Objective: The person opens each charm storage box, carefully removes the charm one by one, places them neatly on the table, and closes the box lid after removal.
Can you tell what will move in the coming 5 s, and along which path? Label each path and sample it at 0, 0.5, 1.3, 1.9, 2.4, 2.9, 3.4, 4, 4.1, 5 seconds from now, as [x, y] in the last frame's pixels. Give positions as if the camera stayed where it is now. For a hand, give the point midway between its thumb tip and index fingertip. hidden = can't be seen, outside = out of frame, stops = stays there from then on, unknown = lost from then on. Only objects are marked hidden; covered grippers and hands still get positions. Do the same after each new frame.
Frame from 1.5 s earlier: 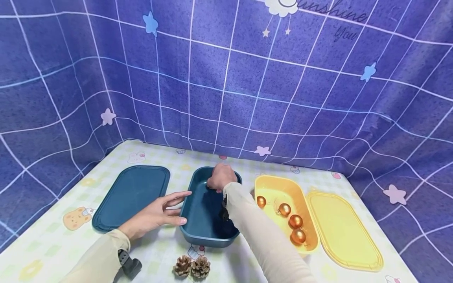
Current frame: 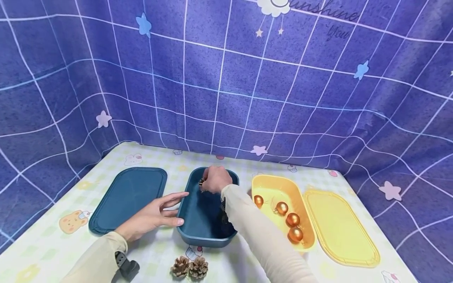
brown pine cone: [203, 185] [203, 180] [205, 194] [212, 214] [215, 233] [219, 254] [218, 263] [217, 264] stops
right hand: [197, 186] [194, 182] [196, 195] [205, 215] [208, 236] [212, 258] [212, 267] [211, 267] [211, 267] [217, 266]

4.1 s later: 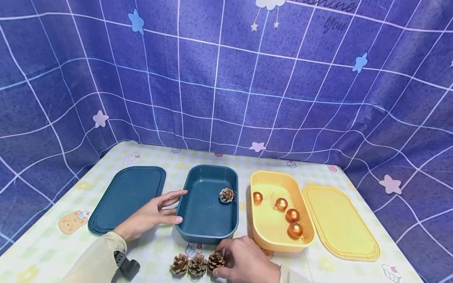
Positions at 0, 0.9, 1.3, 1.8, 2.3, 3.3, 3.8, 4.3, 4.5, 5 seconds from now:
white-tipped pine cone: [226, 195] [226, 195] [226, 195] [226, 195] [226, 195] [226, 195] [223, 200] [220, 202] [220, 203] [219, 199]
right hand: [210, 265] [216, 264] [218, 254] [217, 213] [208, 180] [221, 196] [220, 196] [215, 203] [218, 203] [218, 197]

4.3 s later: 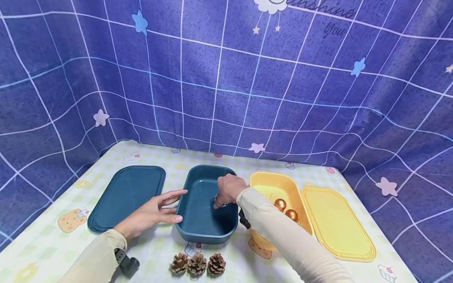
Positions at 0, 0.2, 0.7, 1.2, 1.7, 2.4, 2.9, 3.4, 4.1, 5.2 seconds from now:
white-tipped pine cone: [221, 201] [221, 202] [221, 198] [220, 194] [218, 201] [227, 214] [230, 230] [233, 247] [237, 260] [236, 263]
right hand: [215, 203] [218, 203] [218, 197] [210, 197] [210, 201] [218, 212] [223, 228] [223, 246] [227, 259] [226, 264]

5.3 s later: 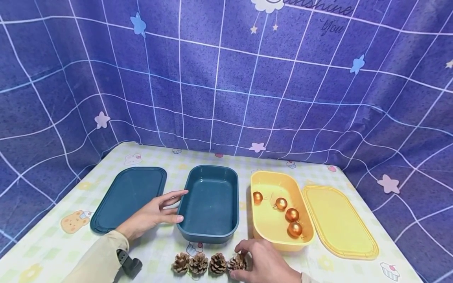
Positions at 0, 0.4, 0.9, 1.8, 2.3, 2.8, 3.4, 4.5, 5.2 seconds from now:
right hand: [228, 266] [228, 264] [229, 265] [231, 256] [236, 252] [249, 240] [274, 223] [269, 198] [257, 190]

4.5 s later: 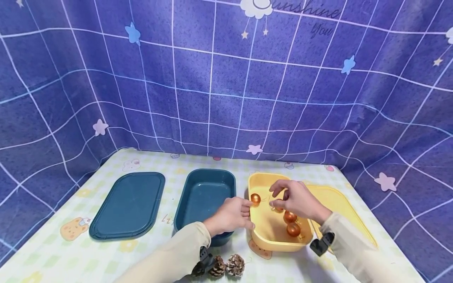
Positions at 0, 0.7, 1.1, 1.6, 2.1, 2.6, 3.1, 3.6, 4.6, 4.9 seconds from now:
copper ball ornament: [256, 200] [256, 200] [256, 200] [255, 198] [256, 197] [259, 199] [264, 209] [263, 224] [260, 264] [258, 268]
right hand: [265, 199] [254, 191] [252, 198] [250, 201] [252, 198] [255, 200] [258, 211] [258, 227] [253, 269] [252, 272]

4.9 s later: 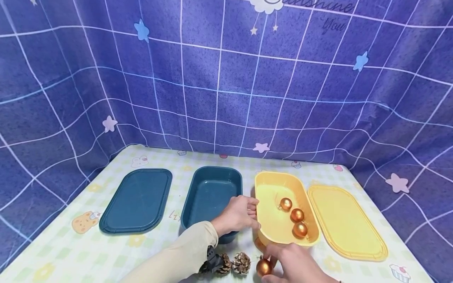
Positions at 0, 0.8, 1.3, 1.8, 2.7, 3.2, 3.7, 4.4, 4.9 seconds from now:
right hand: [259, 271] [253, 267] [255, 264] [262, 251] [276, 192] [278, 197] [280, 203] [279, 202] [277, 199]

